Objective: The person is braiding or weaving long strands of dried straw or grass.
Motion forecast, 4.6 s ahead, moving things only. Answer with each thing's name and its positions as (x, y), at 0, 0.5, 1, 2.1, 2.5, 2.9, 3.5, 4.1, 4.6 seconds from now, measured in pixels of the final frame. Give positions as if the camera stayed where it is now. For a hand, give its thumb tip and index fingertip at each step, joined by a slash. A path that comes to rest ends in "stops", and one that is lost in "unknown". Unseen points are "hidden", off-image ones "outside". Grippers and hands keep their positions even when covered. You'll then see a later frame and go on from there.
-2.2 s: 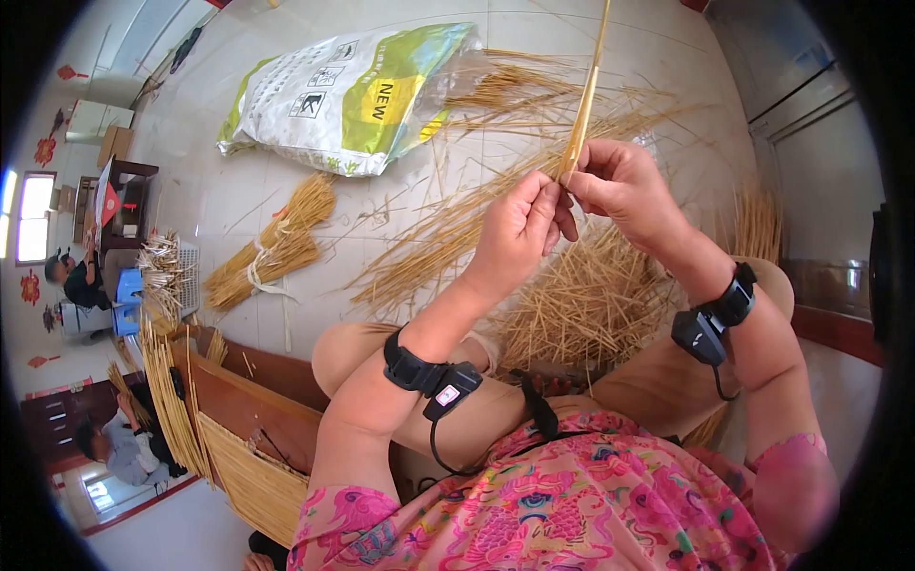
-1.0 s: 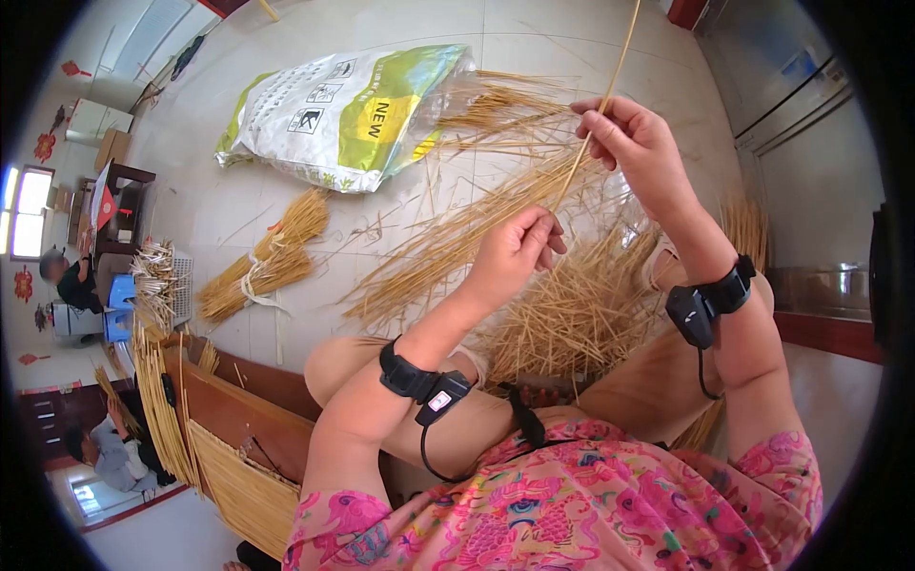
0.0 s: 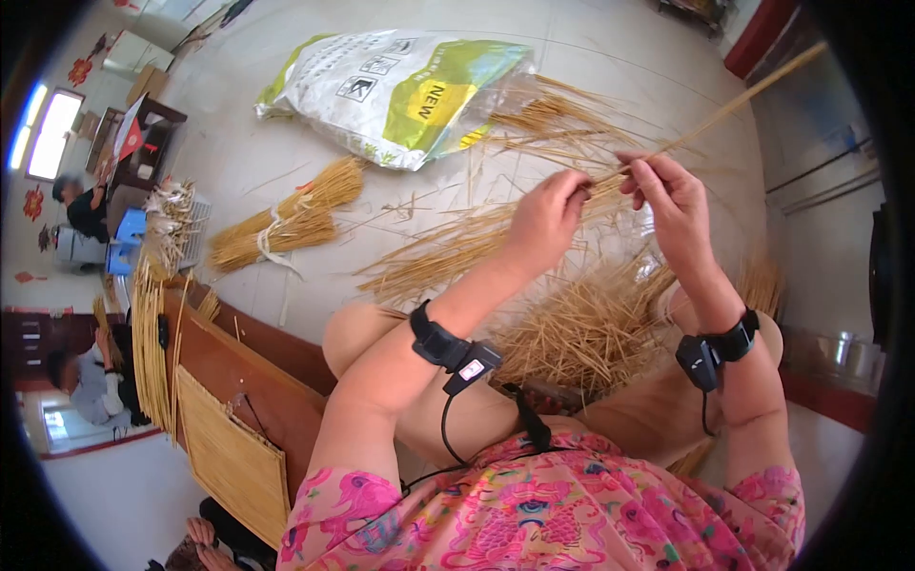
long dried straw stalk: (683, 138) (711, 154) (693, 168) (686, 148) (686, 149) (691, 150) (690, 151) (703, 150) (657, 119)
left hand: (579, 194)/(583, 183) (576, 187)/(580, 178) (583, 186)/(583, 176) (596, 194)/(597, 186) (597, 190)/(598, 187) (598, 198)/(599, 190) (600, 198)/(599, 191) (597, 197)/(594, 193) (570, 176)/(568, 177)
right hand: (636, 165)/(620, 157) (636, 174)/(623, 164) (635, 176)/(622, 167) (619, 190)/(617, 192) (621, 187)/(617, 191) (621, 193)/(620, 199) (623, 193)/(620, 192) (622, 190)/(620, 194) (616, 199)/(615, 205)

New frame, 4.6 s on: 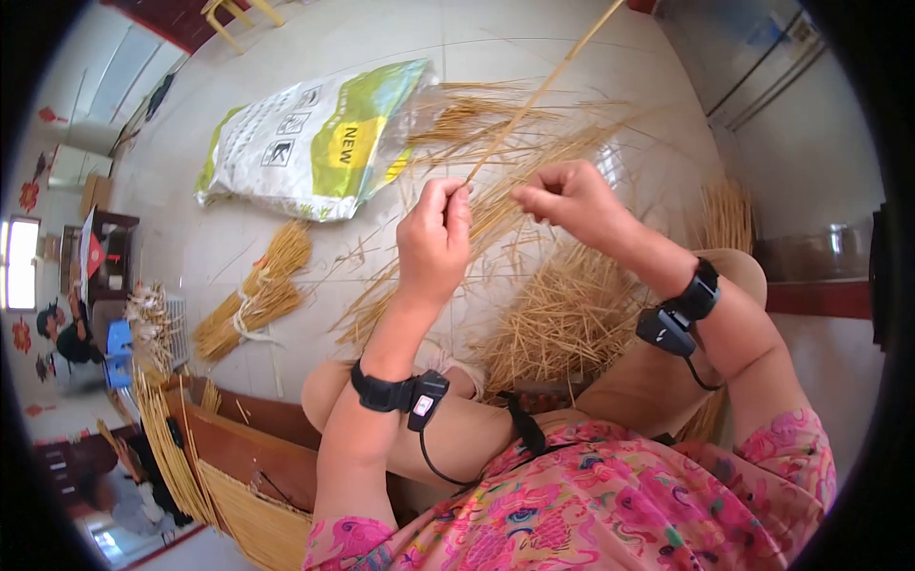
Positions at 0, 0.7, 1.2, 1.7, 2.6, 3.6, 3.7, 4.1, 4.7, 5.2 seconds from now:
long dried straw stalk: (535, 97) (581, 110) (585, 114) (565, 112) (574, 114) (560, 113) stops
left hand: (461, 192)/(460, 193) (498, 206)/(491, 204) (499, 206)/(494, 204) (495, 205)/(491, 203) (499, 207)/(495, 204) (498, 206)/(496, 206) (497, 205)/(497, 206) (502, 206)/(504, 214) (502, 209)/(508, 226) (500, 207)/(500, 209)
right hand: (517, 197)/(522, 202) (515, 188)/(513, 189) (518, 189)/(507, 186) (510, 192)/(510, 197) (517, 193)/(512, 200) (513, 197)/(513, 199) (512, 195)/(511, 198) (519, 197)/(514, 200) (518, 200)/(517, 206) (517, 196)/(515, 199)

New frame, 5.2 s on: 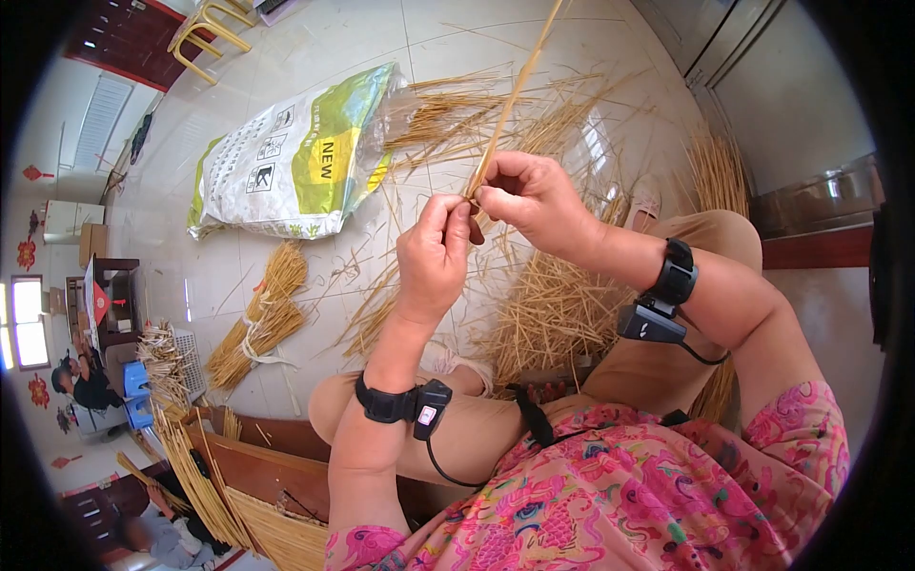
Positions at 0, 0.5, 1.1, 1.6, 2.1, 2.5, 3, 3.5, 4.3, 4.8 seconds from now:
long dried straw stalk: (510, 103) (510, 103) (504, 105) (509, 109) (513, 111) (543, 93) (565, 104) (409, 65) (575, 105) (492, 141)
left hand: (465, 208)/(466, 209) (461, 206)/(459, 211) (461, 206)/(460, 211) (469, 210)/(467, 214) (447, 207)/(446, 207) (425, 213)/(423, 209) (364, 223)/(363, 215) (306, 219)/(305, 213) (403, 198)/(387, 162) (432, 193)/(426, 186)
right hand: (478, 195)/(477, 198) (473, 196)/(480, 198) (474, 192)/(473, 198) (481, 195)/(478, 203) (500, 143)/(491, 149) (605, 26)/(600, 27) (732, 26)/(731, 30) (623, 157)/(620, 155) (508, 123)/(497, 135) (467, 165)/(455, 157)

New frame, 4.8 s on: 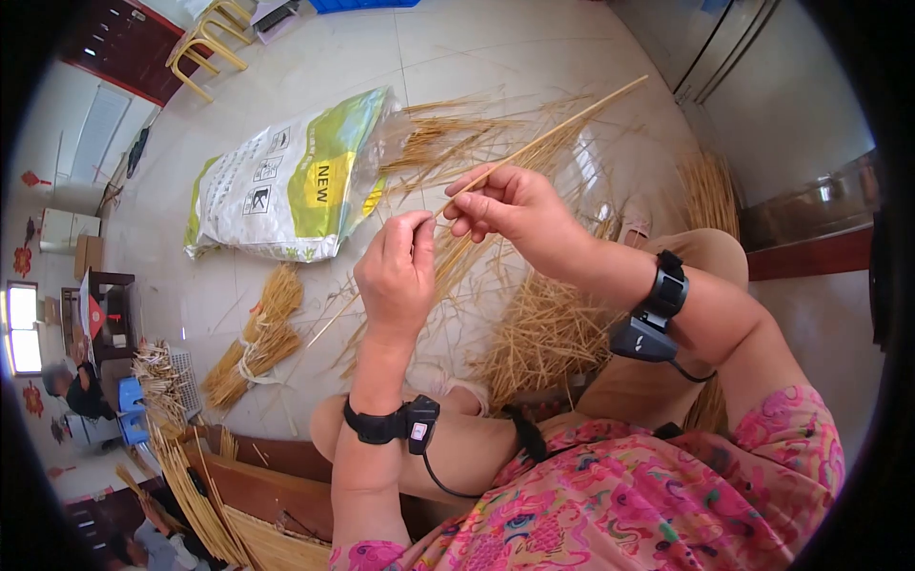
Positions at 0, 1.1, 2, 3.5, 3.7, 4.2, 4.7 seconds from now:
long dried straw stalk: (486, 174) (467, 190) (468, 206) (464, 217) (459, 217) (466, 214) (470, 214)
left hand: (428, 225)/(423, 218) (438, 233)/(433, 229) (445, 230)/(441, 227) (454, 233)/(453, 227) (446, 232)/(446, 226) (451, 239)/(448, 232) (455, 237)/(452, 232)
right hand: (462, 199)/(450, 190) (467, 200)/(462, 204) (458, 220)/(457, 222) (467, 220)/(462, 223) (467, 216)/(462, 219) stops

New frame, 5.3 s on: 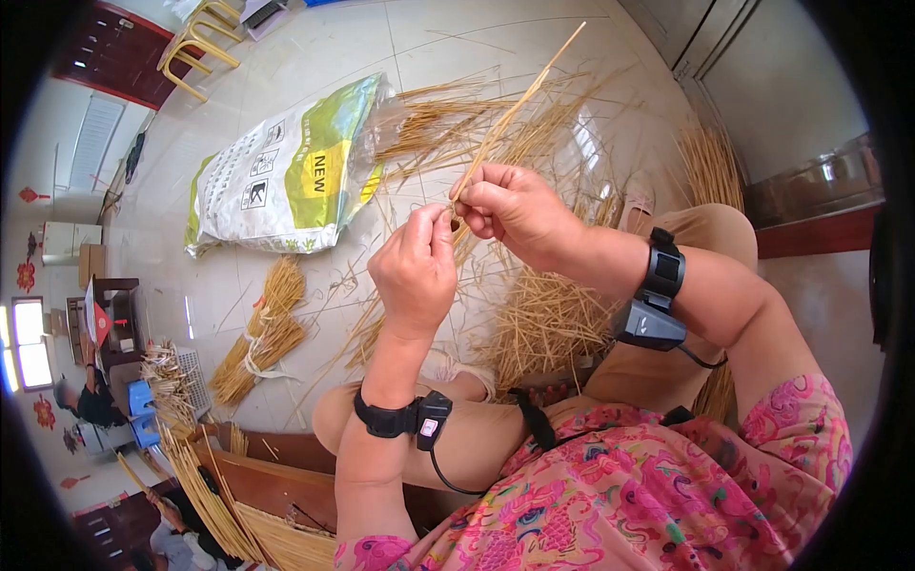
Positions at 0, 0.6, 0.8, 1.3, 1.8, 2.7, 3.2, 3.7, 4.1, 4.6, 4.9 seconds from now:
right hand: (463, 192)/(467, 202) (458, 202)/(463, 213) (456, 203)/(460, 212) (461, 199)/(463, 209) (460, 200)/(461, 206) (456, 201)/(454, 206) (456, 202)/(452, 203) stops

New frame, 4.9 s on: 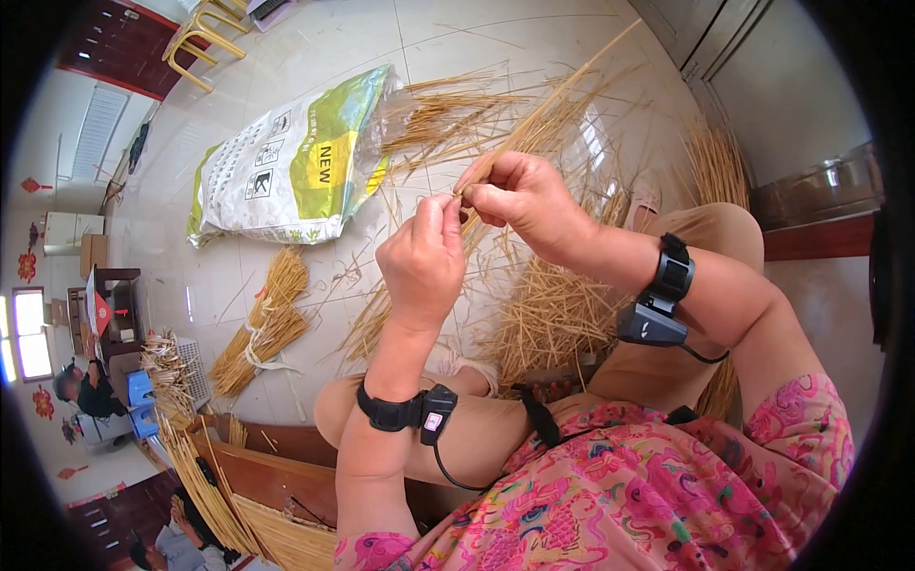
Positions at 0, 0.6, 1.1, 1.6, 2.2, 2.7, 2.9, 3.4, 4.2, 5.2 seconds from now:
long dried straw stalk: (472, 178) (474, 175) (480, 174) (455, 165) (476, 165) (482, 169) (479, 170) (474, 144) (530, 101) (562, 38)
left hand: (455, 203)/(450, 205) (456, 205)/(455, 208) (456, 209)/(458, 219) (429, 205)/(437, 219) (446, 208)/(451, 223) (454, 206)/(459, 219) (451, 207)/(454, 219) (427, 205)/(431, 212) (455, 242)/(438, 215) (459, 209)/(439, 164)
right hand: (468, 192)/(461, 188) (467, 197)/(460, 192) (476, 176)/(467, 175) (502, 179)/(506, 185) (464, 195)/(468, 203) (468, 191)/(463, 195) (467, 196)/(461, 201) (475, 233)/(475, 224) (556, 56)/(549, 60) (600, 15)/(582, 10)

